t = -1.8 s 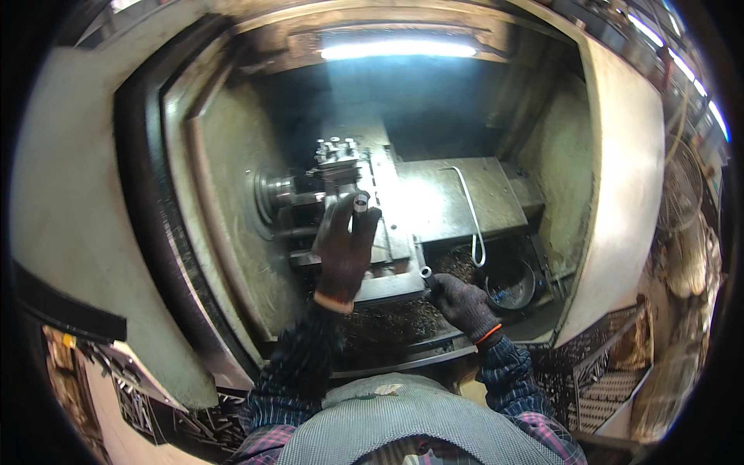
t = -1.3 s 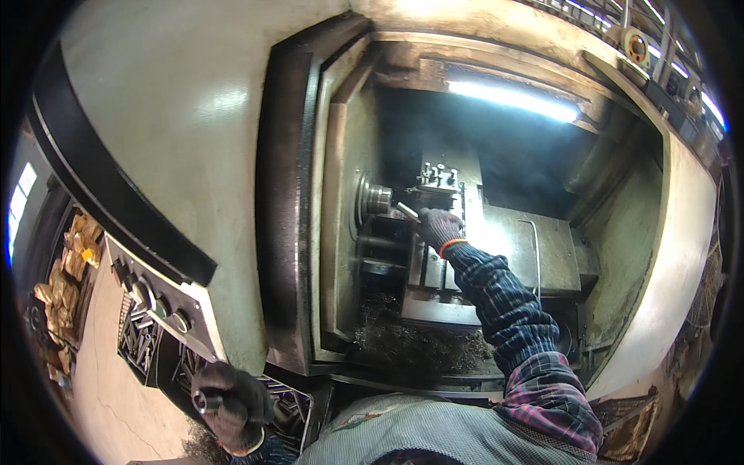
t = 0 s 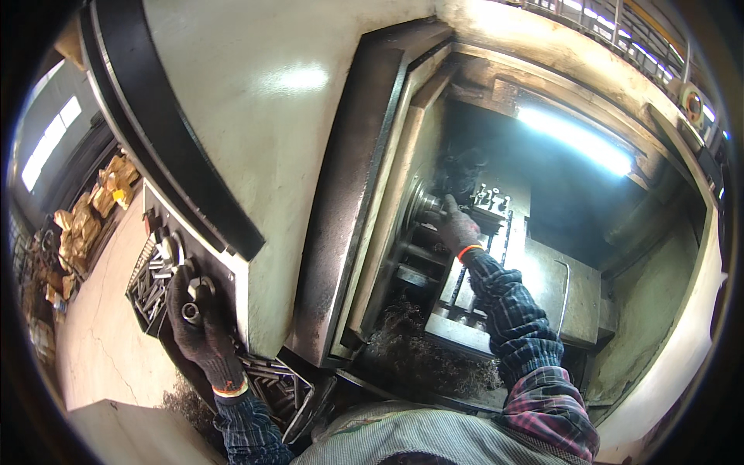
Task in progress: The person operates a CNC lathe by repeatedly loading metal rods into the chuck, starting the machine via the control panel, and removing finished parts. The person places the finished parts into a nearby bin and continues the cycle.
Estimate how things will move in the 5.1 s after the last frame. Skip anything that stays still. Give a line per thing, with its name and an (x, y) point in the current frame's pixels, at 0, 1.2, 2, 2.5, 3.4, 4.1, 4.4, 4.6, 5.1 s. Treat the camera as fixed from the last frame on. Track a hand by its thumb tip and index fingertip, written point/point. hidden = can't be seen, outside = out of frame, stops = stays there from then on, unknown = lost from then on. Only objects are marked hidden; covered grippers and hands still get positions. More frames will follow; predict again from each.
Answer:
short steel tube: (191, 312) (225, 439) hidden hidden outside hidden hidden hidden hidden
left hand: (201, 292)/(184, 272) (248, 408)/(245, 376) unknown
right hand: (430, 216)/(451, 199) (326, 396)/(310, 387) outside outside outside unknown

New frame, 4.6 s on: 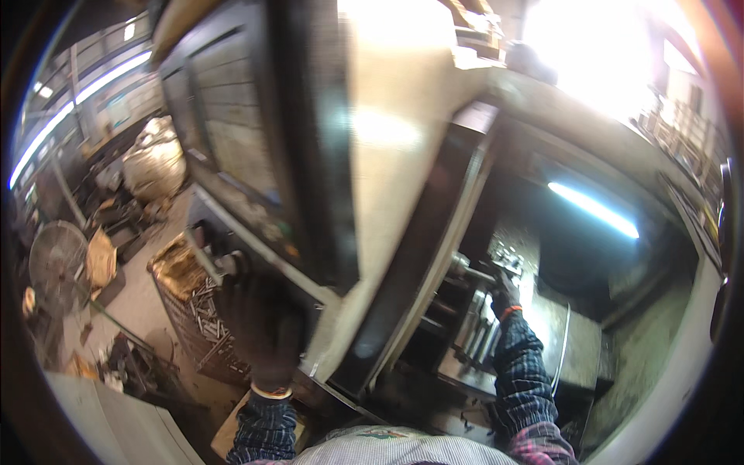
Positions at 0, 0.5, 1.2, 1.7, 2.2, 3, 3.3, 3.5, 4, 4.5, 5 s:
left hand: (294, 312)/(266, 273) (295, 319)/(260, 291) (306, 332)/(309, 324) (312, 335)/(313, 318) (311, 321)/(316, 307) (308, 301)/(296, 282) (307, 281)/(298, 265) (306, 277)/(301, 263) (314, 292)/(303, 273) (510, 455)/(525, 445) unknown
right hand: (490, 286)/(495, 269) (470, 268)/(468, 265) (479, 265)/(476, 263) (484, 303)/(479, 303) (484, 352)/(482, 352) outside unknown

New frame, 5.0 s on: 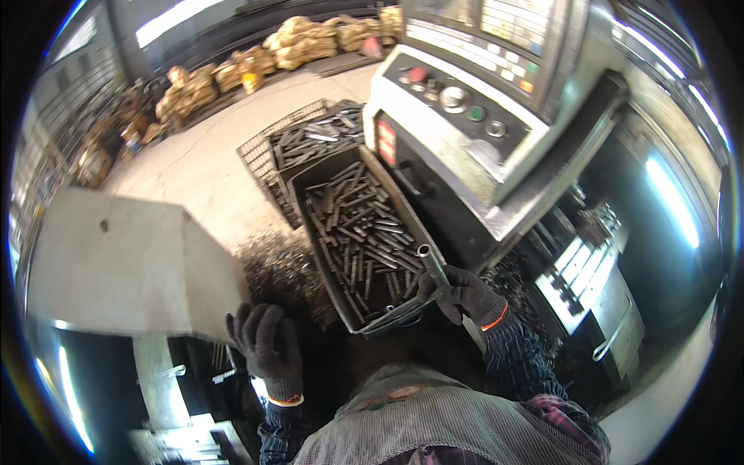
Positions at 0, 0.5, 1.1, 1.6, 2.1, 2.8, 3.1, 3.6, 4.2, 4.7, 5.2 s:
short steel tube: hidden (583, 204) (583, 204) (576, 202) (616, 244) (508, 168) (459, 125) (461, 130) (473, 149) (471, 150) (495, 144)
short steel tube: (432, 267) (539, 275) (610, 276) (585, 277) (589, 276) (579, 219) (577, 218) (575, 215) (576, 212) (579, 209) hidden
left hand: (282, 324)/(276, 314) (520, 299)/(538, 277) (564, 268)/(565, 258) (570, 209)/(568, 202) (612, 254)/(609, 247) (511, 179)/(487, 153) (468, 128)/(451, 108) (469, 124)/(453, 106) (471, 139)/(471, 119) (467, 142)/(472, 122) (486, 148)/(493, 122)
right hand: (439, 293)/(425, 284) (531, 295)/(531, 283) (616, 278)/(616, 277) (573, 278)/(576, 281) (576, 277)/(580, 281) (577, 227)/(583, 228) (576, 226)/(581, 226) (574, 220)/(573, 221) (573, 219)/(584, 210) (588, 203)/(590, 200) (557, 249)/(554, 256)

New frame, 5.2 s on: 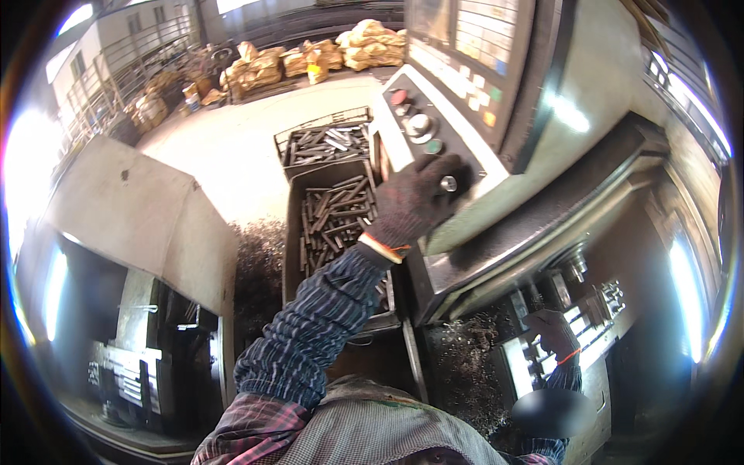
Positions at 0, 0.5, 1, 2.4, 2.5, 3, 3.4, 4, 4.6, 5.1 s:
short steel tube: hidden hidden (89, 400) (137, 381) (136, 381) (154, 391) stops
short steel tube: (448, 184) (298, 301) (149, 354) (170, 339) (169, 339) (130, 369) (118, 398) (120, 406) (126, 405) hidden
left hand: (444, 187)/(458, 159) (308, 308)/(312, 280) (146, 343)/(152, 324) (138, 371)/(136, 380) (137, 371)/(135, 381) unknown
right hand: (529, 320)/(526, 327) (344, 334)/(344, 318) (188, 360)/(186, 353) (170, 323)/(170, 324) (168, 323)/(169, 325) (128, 352)/(129, 353) (110, 384)/(114, 385) (119, 416)/(125, 413) (128, 407)/(121, 399) (118, 392)/(124, 399)

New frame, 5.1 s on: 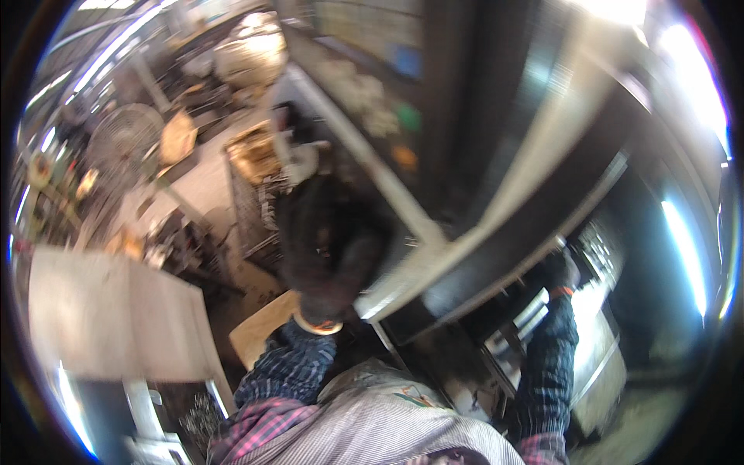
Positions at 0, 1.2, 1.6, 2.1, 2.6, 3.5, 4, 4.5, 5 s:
short steel tube: (526, 320) (526, 320) (526, 320) (470, 366) (482, 370) (523, 464) (526, 433) hidden hidden
left hand: (370, 236)/(321, 184) (332, 216)/(325, 197) (408, 314)/(396, 267) (508, 355)/(520, 342) (472, 385)/(491, 379) (497, 391)/(511, 384) (519, 334)/(532, 307) (542, 343)/(557, 317) outside
right hand: (568, 246)/(558, 245) (562, 253)/(567, 247) (486, 356)/(507, 338) (450, 397)/(457, 383) (470, 411)/(465, 398) outside (500, 461)/(520, 456) outside outside

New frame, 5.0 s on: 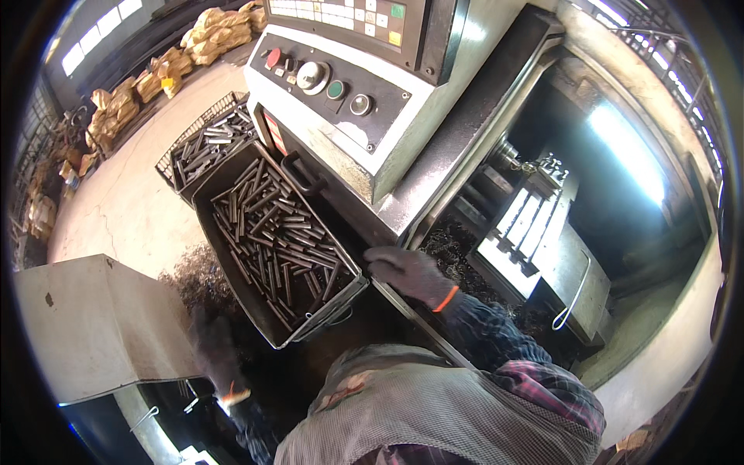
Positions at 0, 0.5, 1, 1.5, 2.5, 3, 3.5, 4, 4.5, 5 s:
short steel tube: (517, 164) (517, 164) (517, 164) (517, 164) (517, 164) (517, 164) (518, 175) (520, 190) (324, 166) (328, 118)
short steel tube: hidden hidden hidden (314, 252) (539, 179) (548, 169) (564, 238) (549, 207) (516, 179) (508, 159)
left hand: (224, 325)/(205, 307) (325, 282)/(317, 273) (320, 302)/(326, 302) (325, 267)/(331, 258) (490, 236)/(497, 205) (515, 226)/(523, 210) (503, 170)/(500, 163) (525, 205)/(523, 190) (358, 162)/(343, 132) (347, 119)/(329, 86)
right hand: (375, 267)/(371, 254) (450, 258)/(442, 251) (435, 268)/(431, 259) (411, 281)/(405, 276) (528, 184)/(525, 191) (545, 178)/(553, 166) (548, 238)/(557, 227) (533, 204)/(535, 197) (508, 170)/(505, 168) (497, 171)/(509, 159)

